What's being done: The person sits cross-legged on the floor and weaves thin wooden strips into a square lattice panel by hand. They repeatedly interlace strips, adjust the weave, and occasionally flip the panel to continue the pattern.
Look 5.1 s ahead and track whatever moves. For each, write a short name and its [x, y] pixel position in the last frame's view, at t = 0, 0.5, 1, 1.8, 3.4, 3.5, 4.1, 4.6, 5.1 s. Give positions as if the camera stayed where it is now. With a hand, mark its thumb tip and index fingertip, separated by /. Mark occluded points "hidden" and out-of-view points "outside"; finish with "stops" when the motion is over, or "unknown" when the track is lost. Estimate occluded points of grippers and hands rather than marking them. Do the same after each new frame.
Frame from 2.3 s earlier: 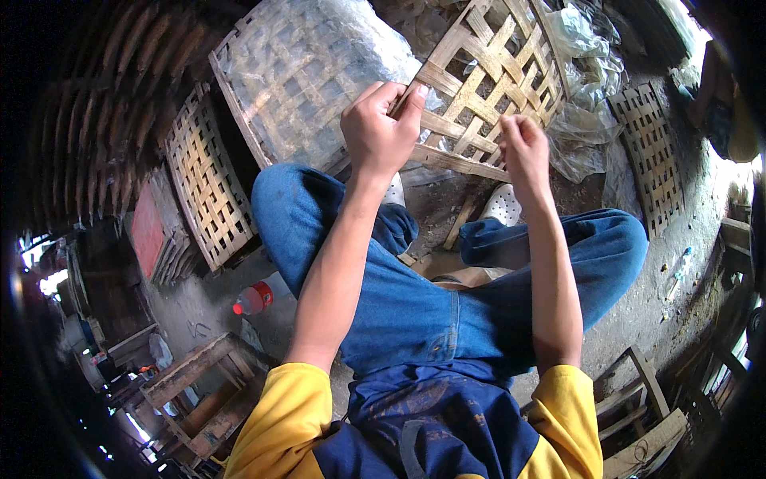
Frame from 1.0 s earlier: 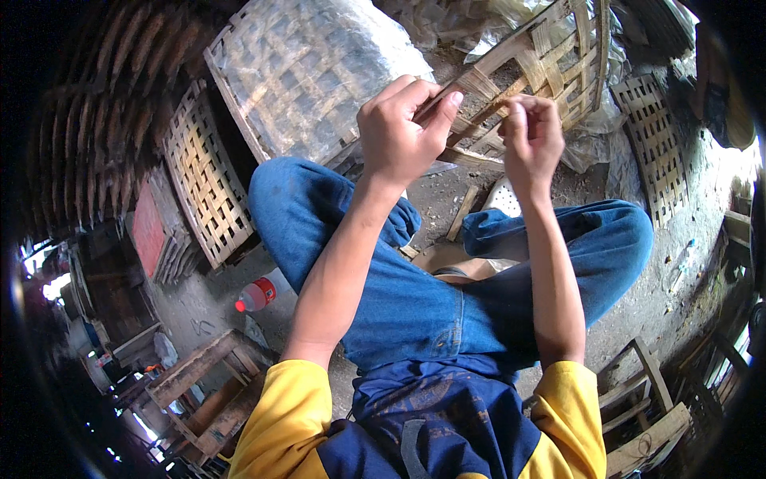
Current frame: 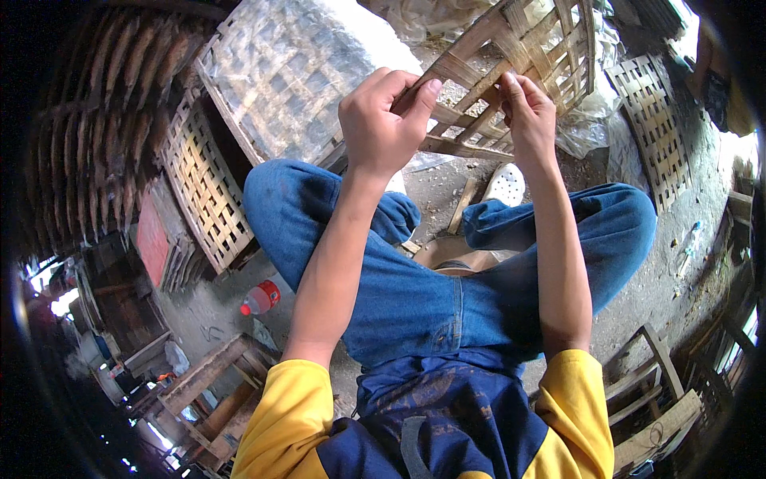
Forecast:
woven bamboo lattice panel: [509, 74] [503, 73] [497, 72] [500, 83] [494, 86] [491, 85] [482, 77] [494, 81] [492, 80]
left hand: [439, 83]/[422, 89] [438, 85]/[425, 89] [433, 86]/[420, 91] [426, 91]/[412, 96] [427, 84]/[412, 89] [426, 83]/[410, 90] [408, 75]/[394, 87] [421, 79]/[407, 85] [428, 78]/[410, 84]
right hand: [502, 77]/[491, 78] [485, 92]/[484, 83] [474, 94]/[479, 90] [476, 91]/[476, 88] [557, 73]/[551, 73] [568, 74]/[564, 75] [489, 90]/[493, 67] [501, 77]/[497, 71] [471, 90]/[483, 81]

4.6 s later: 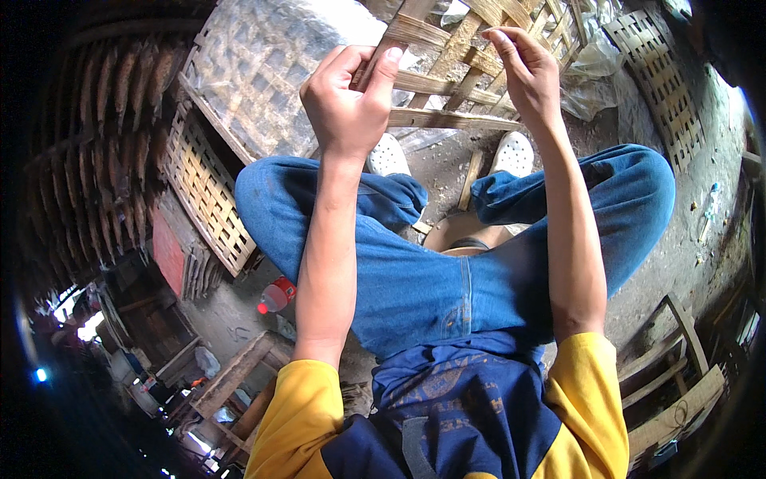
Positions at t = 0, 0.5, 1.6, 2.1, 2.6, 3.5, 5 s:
woven bamboo lattice panel: [476, 43] [476, 43] [480, 43] [513, 50] [525, 70] [541, 75] [479, 33]
left hand: [395, 52]/[383, 62] [401, 51]/[385, 60] [391, 56]/[377, 67] [413, 67]/[397, 73] [441, 81]/[430, 79] [458, 93]/[448, 85] [408, 49]/[392, 58]
right hand: [488, 39]/[484, 35] [455, 57]/[466, 46] [539, 25]/[553, 16] [549, 22]/outside [523, 1]/outside [599, 1]/outside [466, 49]/[472, 37]

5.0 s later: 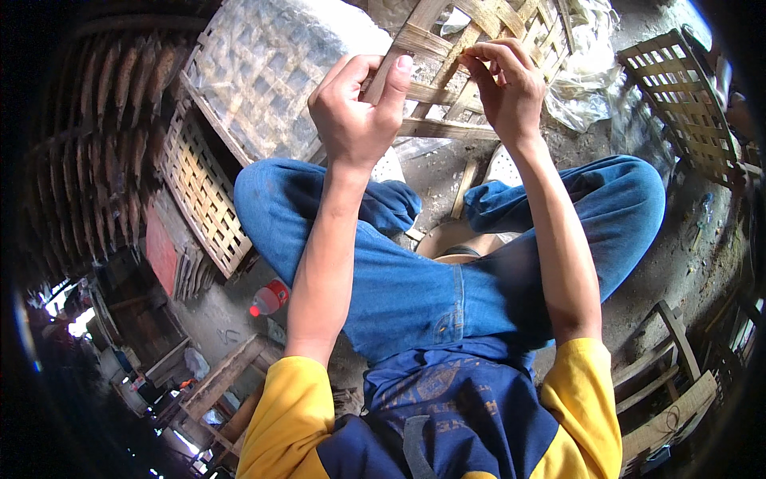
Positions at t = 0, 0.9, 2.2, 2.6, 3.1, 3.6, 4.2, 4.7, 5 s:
woven bamboo lattice panel: [476, 46] [464, 53] [476, 53] [473, 58] [455, 58] [471, 56] [478, 56] [456, 59] [458, 57]
left hand: [409, 60]/[392, 69] [377, 46]/[371, 79] [416, 63]/[395, 78] [405, 54]/[390, 71] [376, 48]/[369, 66] [410, 59]/[389, 75] [426, 68]/[396, 77] [387, 50]/[373, 69] [382, 49]/[371, 70]
right hand: [464, 61]/[470, 49] [567, 34]/[576, 32] [471, 55]/[477, 46] [498, 48]/[502, 44] [586, 45]/[597, 42] [474, 52]/[487, 27] [463, 66]/[465, 54] [582, 39]/[575, 43] [563, 42]/[556, 37]

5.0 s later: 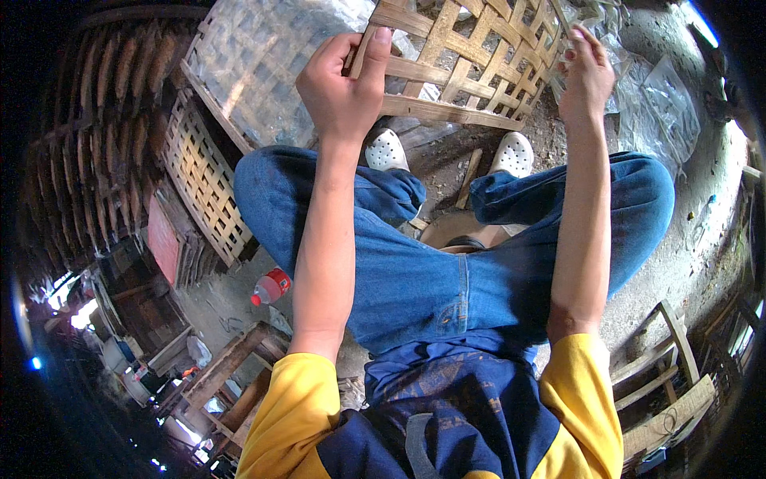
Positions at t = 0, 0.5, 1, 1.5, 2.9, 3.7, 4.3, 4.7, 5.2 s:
woven bamboo lattice panel: [467, 43] [470, 43] [472, 46] [461, 46] [474, 40] [481, 42] [462, 45] [471, 44] [511, 49]
left hand: [387, 33]/[375, 55] [393, 36]/[381, 55] [386, 35]/[377, 45] [377, 33]/[369, 46] [403, 33]/[389, 49] [411, 37]/[394, 42] [399, 36]/[386, 53] [401, 41]/[389, 47] [427, 55]/[408, 58]
right hand: [574, 33]/[567, 27] [479, 60]/[486, 48] [568, 37]/[555, 44] [519, 68]/[522, 67] [470, 102]/[490, 104] [473, 102]/[486, 106] [563, 47]/[568, 38] [548, 32]/[553, 22] [568, 28]/[560, 29]

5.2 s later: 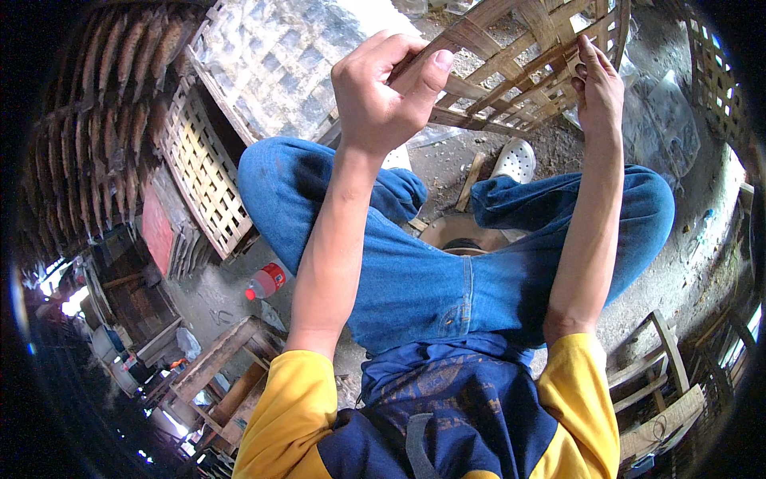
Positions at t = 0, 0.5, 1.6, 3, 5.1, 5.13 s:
woven bamboo lattice panel: [527, 57] [524, 55] [522, 53] [507, 42] [272, 24] [273, 28]
left hand: [450, 57]/[429, 58] [445, 56]/[426, 58] [444, 53]/[424, 59] [416, 63]/[416, 77] [194, 126]/[206, 117] [201, 128]/[213, 121]
right hand: [582, 40]/[573, 40] [581, 43]/[574, 41] [589, 38]/[592, 35] [515, 50]/[537, 32] outside outside

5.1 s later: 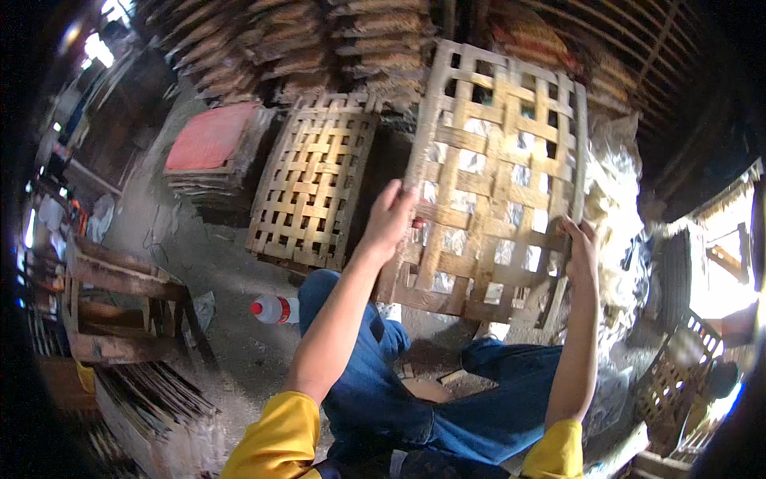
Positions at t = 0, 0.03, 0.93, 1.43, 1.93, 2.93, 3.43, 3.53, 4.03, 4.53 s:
woven bamboo lattice panel: [493, 180] [488, 180] [465, 197] [468, 195] stops
left hand: [418, 184]/[418, 183] [415, 188]/[409, 185] [403, 203]/[395, 200] [403, 204]/[394, 195] [360, 174]/[358, 164] [366, 172]/[367, 163] [365, 176]/[362, 164] [368, 176]/[365, 163] [384, 175]/[377, 162] [384, 176]/[377, 160]
right hand: [571, 219]/[570, 219] [566, 218]/[564, 219] [541, 208]/[540, 211] [572, 215]/[582, 205] [466, 224]/[467, 216] [466, 215]/[470, 212] [465, 215]/[469, 212] [466, 215]/[470, 212] [463, 217]/[464, 218] [475, 203]/[479, 203]

